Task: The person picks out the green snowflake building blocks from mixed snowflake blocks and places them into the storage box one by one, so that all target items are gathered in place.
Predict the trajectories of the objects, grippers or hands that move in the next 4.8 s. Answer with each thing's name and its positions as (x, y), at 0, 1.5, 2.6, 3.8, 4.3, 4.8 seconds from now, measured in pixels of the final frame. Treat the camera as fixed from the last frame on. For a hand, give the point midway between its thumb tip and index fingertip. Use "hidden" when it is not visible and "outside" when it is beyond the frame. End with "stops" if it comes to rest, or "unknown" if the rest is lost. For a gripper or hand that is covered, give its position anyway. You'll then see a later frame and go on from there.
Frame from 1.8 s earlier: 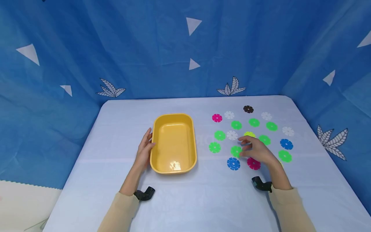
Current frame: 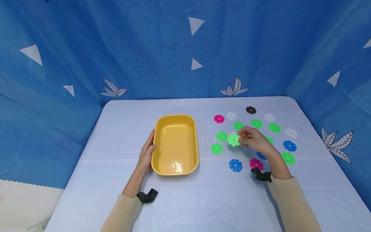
green snowflake block: (234, 140) (171, 128) (169, 132) stops
right hand: (239, 138) (174, 127) (173, 128) (218, 149) (218, 150) (221, 148)

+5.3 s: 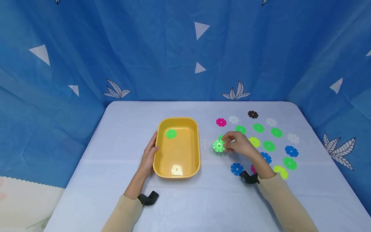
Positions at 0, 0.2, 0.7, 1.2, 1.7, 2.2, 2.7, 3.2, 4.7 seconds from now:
green snowflake block: (219, 146) (215, 140) (194, 132) (177, 137) (172, 142) (171, 143) stops
right hand: (223, 144) (220, 139) (197, 130) (181, 136) (175, 140) (173, 142) (173, 142) (172, 140) (225, 141)

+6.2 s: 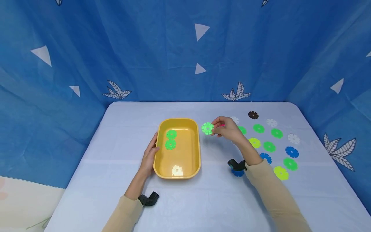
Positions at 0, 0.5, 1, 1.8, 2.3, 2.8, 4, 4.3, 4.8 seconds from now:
green snowflake block: (207, 129) (177, 142) (170, 153) stops
right hand: (211, 128) (181, 141) (173, 153) (173, 154) (173, 155) (172, 153) (244, 128) (243, 130) (242, 131)

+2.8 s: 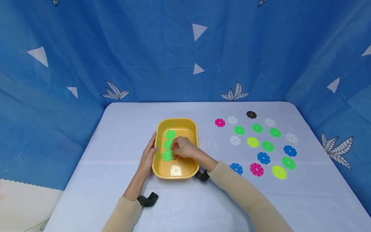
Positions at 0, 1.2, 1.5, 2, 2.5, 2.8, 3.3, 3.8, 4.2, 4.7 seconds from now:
green snowflake block: (239, 130) (239, 130) (239, 130) (239, 130) (240, 129) (240, 128) (219, 129) (185, 140) (170, 162) (169, 168)
right hand: (170, 153) (242, 127) (241, 129) (241, 131) (243, 130) (245, 128) (224, 128) (188, 139) (172, 161) (171, 167)

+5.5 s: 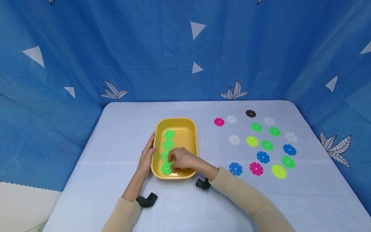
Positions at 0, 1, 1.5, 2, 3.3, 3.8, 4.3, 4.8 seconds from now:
green snowflake block: (256, 127) (256, 127) (256, 127) (256, 127) (257, 126) (246, 126) (210, 130) (180, 154)
right hand: (169, 167) (200, 153) (249, 128) (260, 124) (262, 127) (251, 124) (213, 128) (181, 151)

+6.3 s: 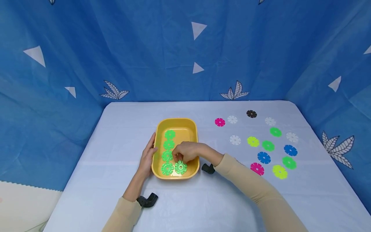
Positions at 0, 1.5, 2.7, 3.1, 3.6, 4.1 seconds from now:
green snowflake block: (268, 146) (268, 146) (269, 145) (269, 144) (265, 138) (229, 135)
right hand: (180, 164) (271, 141) (270, 147) (272, 145) (269, 137) (233, 133)

